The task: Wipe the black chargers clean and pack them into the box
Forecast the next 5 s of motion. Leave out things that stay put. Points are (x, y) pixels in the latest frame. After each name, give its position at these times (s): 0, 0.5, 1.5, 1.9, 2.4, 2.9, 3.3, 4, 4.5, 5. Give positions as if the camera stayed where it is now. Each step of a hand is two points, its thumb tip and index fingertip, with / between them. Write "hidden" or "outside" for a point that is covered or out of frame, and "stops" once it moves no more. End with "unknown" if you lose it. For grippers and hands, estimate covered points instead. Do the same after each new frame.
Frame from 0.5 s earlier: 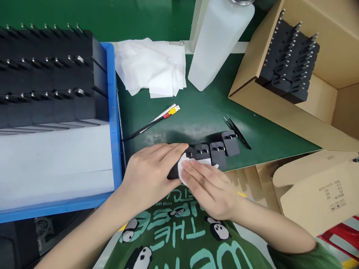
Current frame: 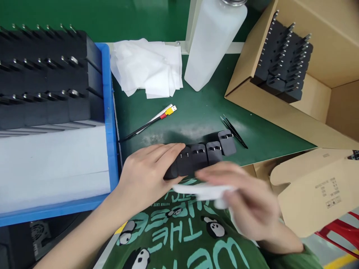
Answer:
white wiping cloth: (206, 193) (184, 169) (191, 176) (195, 179) (238, 139) (262, 165) (233, 160) (239, 160) (234, 153) hidden
bunch of three black chargers: (173, 166) (172, 166) hidden hidden (164, 162) stops
bunch of three black chargers: (214, 152) (214, 152) (214, 152) (214, 152) (214, 152) (222, 150) (224, 145) (224, 145) (225, 147) (213, 150)
left hand: (175, 163)/(182, 148) (174, 162)/(183, 147) (193, 165)/(192, 144) (187, 161)/(192, 143) (222, 163)/(224, 133) (222, 152)/(225, 138) (226, 149)/(224, 138) (221, 151)/(223, 139) (226, 149)/(225, 139) (231, 184)/(245, 171)
right hand: (227, 180)/(209, 174) (189, 189)/(179, 180) unknown

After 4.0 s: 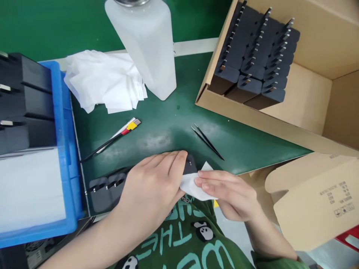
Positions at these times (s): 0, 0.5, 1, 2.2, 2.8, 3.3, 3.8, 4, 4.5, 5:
white wiping cloth: (197, 185) (196, 173) hidden (104, 196) (125, 151) (172, 156) (186, 174) (147, 188) (138, 189) (126, 194)
bunch of three black chargers: (113, 189) (113, 189) (113, 189) (113, 189) (113, 189) (113, 189) (118, 192) (118, 183) stops
bunch of three black chargers: (186, 164) (184, 168) (170, 173) stops
left hand: (180, 172)/(184, 157) (184, 171)/(185, 157) (185, 216)/(203, 198) (175, 217)/(199, 185) (174, 220)/(200, 185) (178, 224)/(202, 198) (128, 205)/(107, 163) (126, 199)/(112, 164) (123, 197)/(109, 165) (121, 196)/(112, 165)
right hand: (219, 190)/(204, 183) (208, 189)/(192, 180) unknown

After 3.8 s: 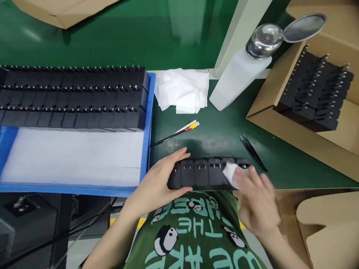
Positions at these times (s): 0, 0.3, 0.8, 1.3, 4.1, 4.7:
white wiping cloth: (233, 174) (196, 179) (191, 177) (183, 178) (208, 128) (208, 128)
black tweezers: (254, 153) (254, 153) (254, 153) (254, 153) hidden (220, 195)
bunch of three black chargers: (187, 173) (187, 166) (187, 167) (187, 166) (186, 171) (186, 171)
left hand: (188, 187)/(185, 148) (186, 182)/(190, 150) (185, 179)/(189, 150) (184, 178)/(190, 150) (182, 180)/(185, 149) (182, 181)/(185, 149)
right hand: (239, 188)/(231, 175) (204, 195)/(191, 182) (196, 196)/(187, 186) (192, 198)/(183, 186) unknown

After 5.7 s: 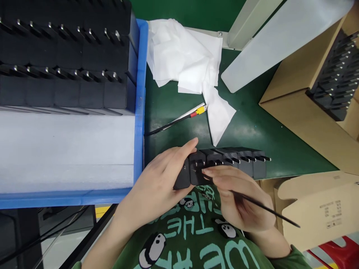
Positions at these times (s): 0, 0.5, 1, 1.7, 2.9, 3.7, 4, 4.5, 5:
black tweezers: (252, 200) (253, 201) (253, 201) (252, 201) outside (255, 138) stops
bunch of three black chargers: (197, 167) (198, 168) (198, 168) (198, 168) (182, 170) (191, 166) (191, 175) (184, 170) (184, 223)
bunch of three black chargers: (244, 162) (244, 162) (244, 162) (244, 162) (244, 162) (270, 174) outside (306, 204) hidden
left hand: (189, 177)/(199, 140) (190, 176)/(199, 140) (192, 176)/(199, 139) (191, 177)/(197, 139) (189, 195)/(194, 187) (213, 176)/(207, 150) (213, 180)/(210, 159) (199, 179)/(196, 163) unknown
right hand: (222, 188)/(221, 184) (221, 188)/(215, 182) (223, 186)/(216, 182) (223, 188)/(215, 181) outside (222, 186)/(229, 147) (243, 195)/(270, 165) (232, 181)/(247, 159) outside/(300, 159)

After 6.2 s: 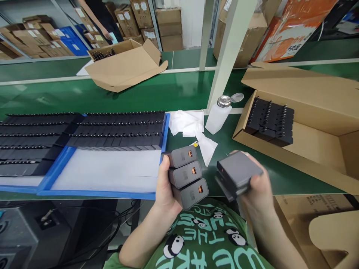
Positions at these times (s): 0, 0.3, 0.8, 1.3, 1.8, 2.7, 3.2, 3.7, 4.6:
black tweezers: (232, 158) (232, 158) (249, 166) (287, 201) (276, 217) (265, 215) (261, 215) (296, 166) (241, 156)
bunch of three black chargers: (186, 176) (184, 175) (188, 176) (191, 184) (191, 183) (190, 182) (189, 181) (188, 182) (189, 179)
bunch of three black chargers: (236, 175) (219, 176) (215, 172) (215, 172) (215, 172) (215, 172) (215, 172) (215, 172) hidden
left hand: (168, 153)/(187, 154) (162, 154)/(184, 155) (172, 151)/(190, 156) (175, 159)/(192, 161) (178, 161)/(192, 164) (179, 162)/(189, 163) (178, 161)/(186, 162) (170, 161)/(190, 162) (175, 154)/(197, 160)
right hand: (242, 173)/(229, 158) (205, 188)/(210, 167) (249, 159)/(242, 156) (260, 204)/(239, 186) (230, 199)/(216, 197) (227, 197)/(211, 197) (227, 197)/(212, 198) (273, 161)/(274, 161) (209, 245)/(184, 193)

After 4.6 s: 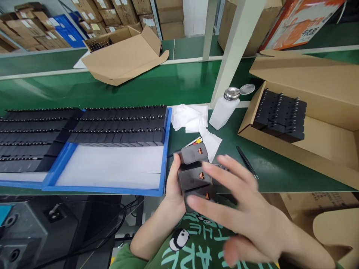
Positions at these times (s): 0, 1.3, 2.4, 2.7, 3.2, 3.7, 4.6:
bunch of three black chargers: (194, 177) (189, 170) (191, 169) stops
bunch of three black chargers: hidden (228, 174) (275, 181) (285, 184) (286, 183) (227, 175) (350, 136)
left hand: (179, 152)/(202, 158) (199, 173)/(189, 163) (202, 169)/(193, 163) (202, 170)/(190, 162) (202, 171)/(190, 161) stops
right hand: (220, 254)/(191, 196) (219, 190)/(221, 164) (335, 183)/(273, 146) (343, 183)/(285, 151) (332, 186)/(282, 146) (215, 193)/(217, 164) (321, 144)/outside

